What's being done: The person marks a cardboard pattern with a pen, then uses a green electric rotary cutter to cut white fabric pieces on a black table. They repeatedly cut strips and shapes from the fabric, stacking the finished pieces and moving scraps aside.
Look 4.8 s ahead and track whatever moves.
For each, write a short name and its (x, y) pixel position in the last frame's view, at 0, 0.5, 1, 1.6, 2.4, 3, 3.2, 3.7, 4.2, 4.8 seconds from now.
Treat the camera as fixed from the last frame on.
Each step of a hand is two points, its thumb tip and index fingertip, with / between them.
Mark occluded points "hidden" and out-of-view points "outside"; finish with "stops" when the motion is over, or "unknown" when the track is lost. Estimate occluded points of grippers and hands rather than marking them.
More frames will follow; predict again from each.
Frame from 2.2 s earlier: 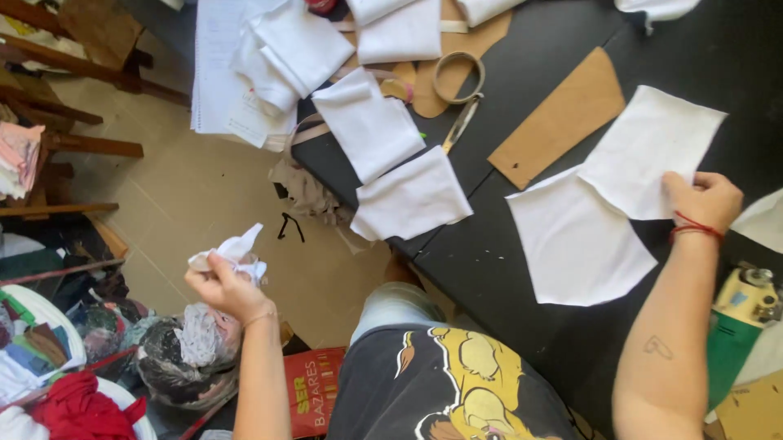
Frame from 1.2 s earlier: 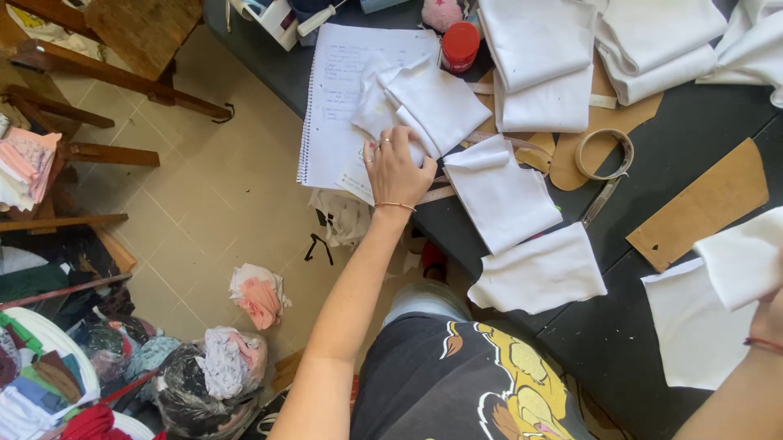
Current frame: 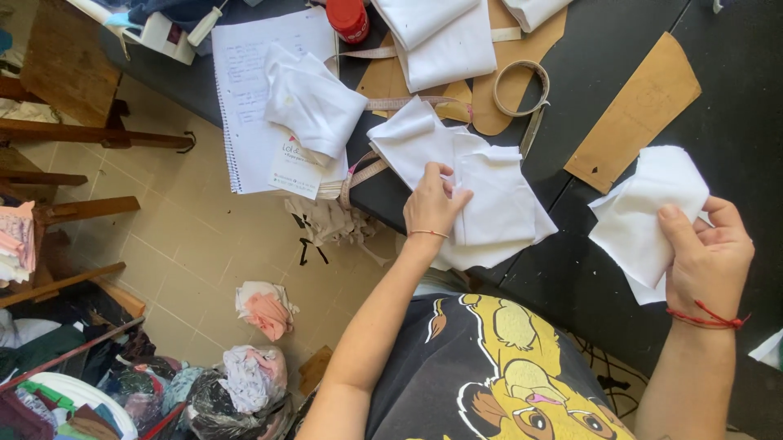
small white fabric panel: (661, 202) (655, 206) (523, 269) (490, 183) (415, 123) (409, 141) (475, 185) (544, 248) (435, 155) (435, 155)
wide white fabric panel: (612, 232) (612, 232) (612, 232) (665, 232) (654, 197) (649, 196) (656, 195) (468, 173) (473, 167) (482, 161)
white fabric bodice piece: (520, 238) (520, 238) (520, 238) (520, 238) (520, 238) (520, 238) (520, 238) (520, 238) (520, 238) (498, 225)
left hand: (465, 195)/(447, 178) (486, 206)/(476, 206) (494, 254)/(495, 241) (490, 211)/(498, 212) (423, 141)/(416, 103) (421, 157)/(419, 157) (483, 219)/(487, 206) (551, 279)/(557, 267) (467, 218)/(461, 178) (462, 203)/(470, 161)
right hand: (665, 208)/(685, 200) (667, 204)/(686, 192) (537, 228)/(530, 208) (701, 260)/(714, 271) (651, 213)/(673, 228) (644, 210)/(661, 216) (655, 209)/(668, 206) (489, 180)/(481, 154) (547, 206)/(544, 192) (510, 216)/(538, 197)

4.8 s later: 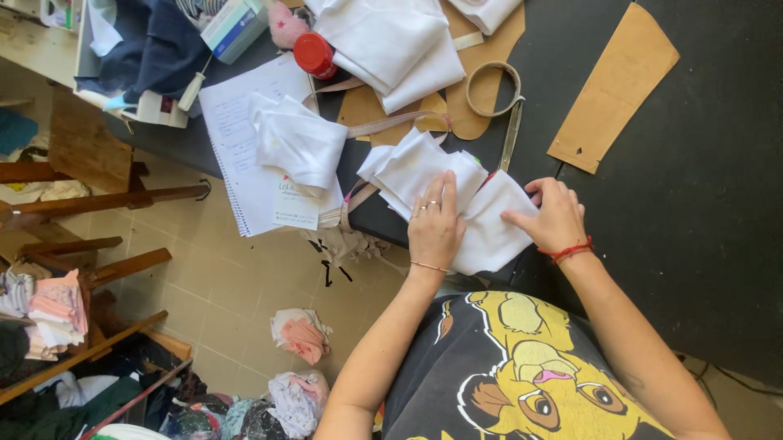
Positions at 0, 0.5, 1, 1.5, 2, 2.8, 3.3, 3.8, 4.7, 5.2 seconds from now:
small white fabric panel: (422, 169) (362, 118) (401, 38) stops
folded white fabric piece: (382, 169) (374, 145) hidden hidden hidden hidden hidden hidden hidden hidden
white fabric bodice piece: (495, 226) (492, 230) (490, 233) (491, 211) (498, 224) stops
left hand: (454, 213)/(451, 173) (339, 155)/(320, 101) (481, 190)/(483, 158) (451, 214)/(451, 184) (622, 251)/(646, 243) outside outside outside outside outside
right hand: (504, 216)/(529, 193) (525, 216)/(532, 206) (524, 221)/(528, 220) (550, 231)/(557, 203) outside outside outside outside outside outside

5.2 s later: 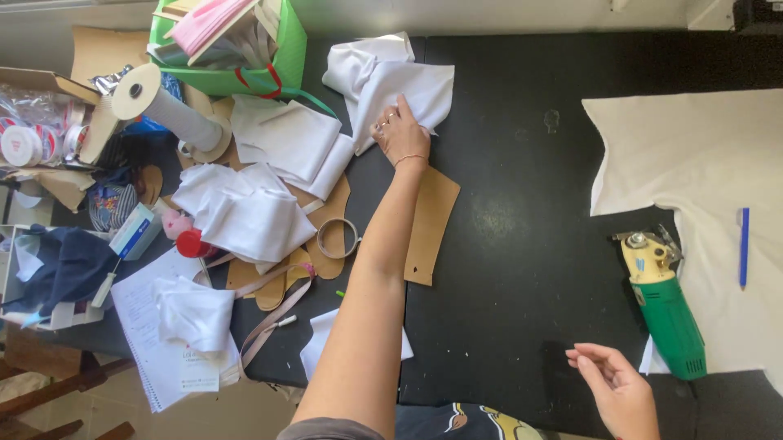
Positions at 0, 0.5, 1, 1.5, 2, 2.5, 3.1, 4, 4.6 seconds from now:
long white fabric strip: (391, 86) (472, 177) (477, 248) (495, 280) (511, 304) (489, 321) (469, 336) (456, 367) (444, 378)
green electric rotary cutter: (663, 306) (663, 306) (663, 306) (663, 306) (663, 306) (647, 303) (626, 418) outside outside
left hand: (410, 128)/(399, 99) (507, 268)/(507, 245) (499, 399)/(508, 394) (483, 335)/(491, 344) (507, 350)/(494, 325) (455, 396)/(438, 411) (487, 424)/(441, 396) (433, 431)/(435, 430) (410, 418)/(409, 417)
right hand: (582, 361)/(576, 349) (592, 263)/(531, 269) (537, 342)/(534, 331) (556, 389)/(544, 367) (567, 374)/(567, 355) (620, 323)/(657, 293) outside/(601, 425) outside outside

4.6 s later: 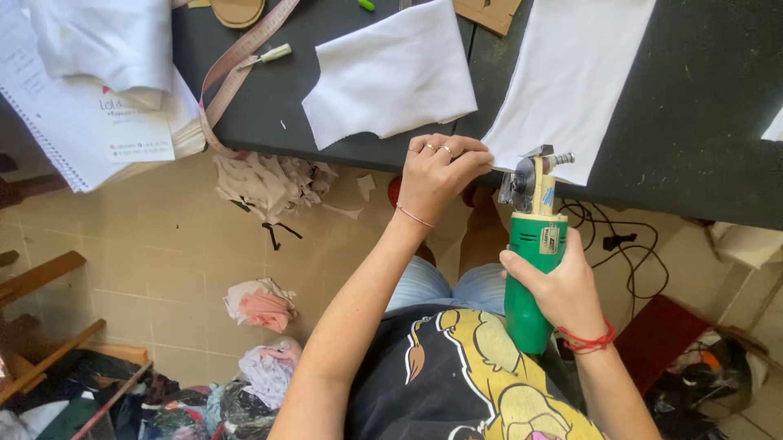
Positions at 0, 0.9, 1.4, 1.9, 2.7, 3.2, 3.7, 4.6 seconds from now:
long white fabric strip: (573, 79) (568, 94) (573, 84) (572, 92) (564, 97) (568, 82) (587, 67) (590, 66)
green electric rotary cutter: (535, 251) (532, 231) (543, 205) (593, 288) (596, 252) (614, 220) (682, 190) (665, 144)
left hand: (493, 154)/(488, 156) (487, 161)/(494, 164) (490, 160)/(485, 162) (527, 168)/(566, 140) (529, 189)/(557, 180) (530, 187)/(556, 181) (564, 199)/(576, 190) (547, 201)/(581, 186)
right hand: (490, 260)/(536, 235) (494, 229)/(537, 221) (504, 213)/(548, 192) (548, 297)/(583, 278) (543, 255)/(582, 244) (577, 243)/(606, 222) (689, 229)/(681, 179) (682, 182)/(660, 128)

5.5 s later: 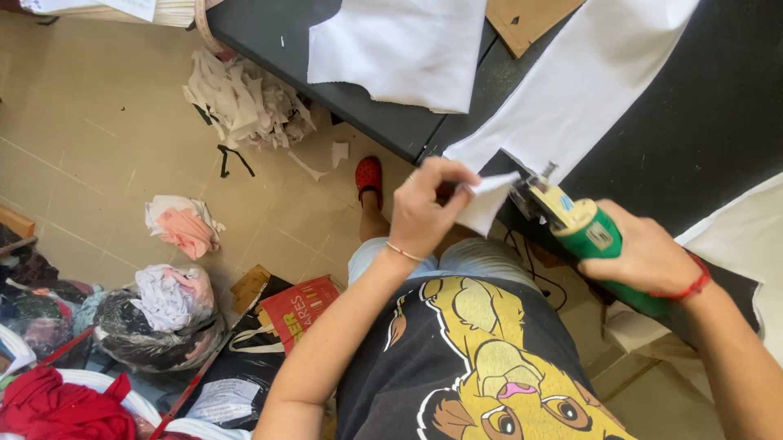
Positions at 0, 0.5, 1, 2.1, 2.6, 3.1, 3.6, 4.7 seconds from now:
long white fabric strip: (581, 86) (601, 87) (573, 85) (569, 82) (565, 95) (565, 94) (577, 87) (598, 67)
green electric rotary cutter: (587, 235) (567, 282) (484, 227) (507, 263) (530, 249) (539, 238) (562, 228) (615, 180)
small white fabric square: (487, 199) (430, 89) stops
left hand: (471, 186)/(468, 176) (485, 153)/(494, 145) (472, 145)/(477, 142) (463, 145)/(489, 140) (494, 178)/(526, 165) (492, 179)/(526, 164) (493, 176)/(529, 164) (523, 188)/(538, 178)
right hand: (585, 268)/(581, 215) (550, 300)/(563, 268) (457, 214)/(491, 223) (467, 250)/(498, 259) (486, 229)/(519, 238) (496, 215)/(526, 225) (540, 224)/(560, 216) (614, 217)/(619, 171)

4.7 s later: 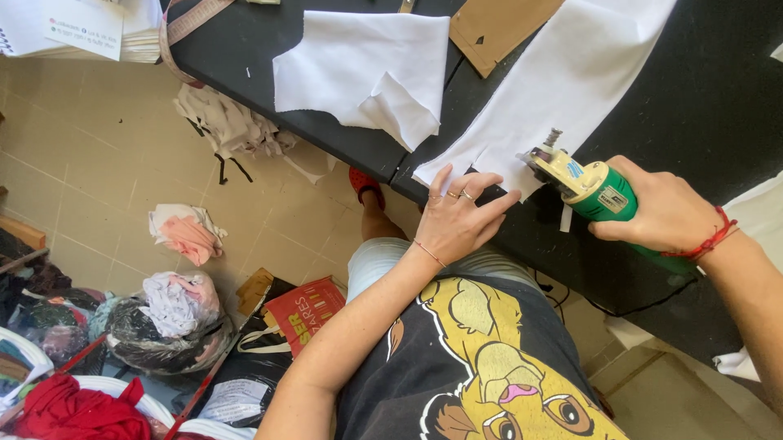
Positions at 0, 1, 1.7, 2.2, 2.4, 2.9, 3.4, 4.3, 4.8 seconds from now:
long white fabric strip: (569, 86) (588, 46) (564, 90) stops
green electric rotary cutter: (597, 193) (540, 154) (454, 257) (461, 229) (461, 230) (461, 227) (553, 289) (538, 272) (499, 222)
narrow white fabric rectangle: hidden (501, 173) (477, 157) (466, 156) (459, 156) (413, 157) stops
tiny white fabric offcut: hidden hidden hidden hidden (431, 157) (367, 191) hidden hidden hidden
left hand: (500, 207)/(514, 197) (474, 196)/(476, 202) (417, 169)/(432, 156) (414, 176)/(430, 155) (414, 177)/(428, 154) (347, 197)/(361, 191) (320, 150)/(319, 150) (487, 159)/(509, 148) (473, 146)/(491, 120)
right hand: (596, 232)/(602, 184) (529, 200)/(542, 141) (421, 261)/(460, 254) (426, 228)/(470, 220) (429, 231)/(472, 219) (437, 247)/(466, 216) (521, 301)/(558, 267) (498, 276)/(533, 264) (472, 211)/(504, 216)

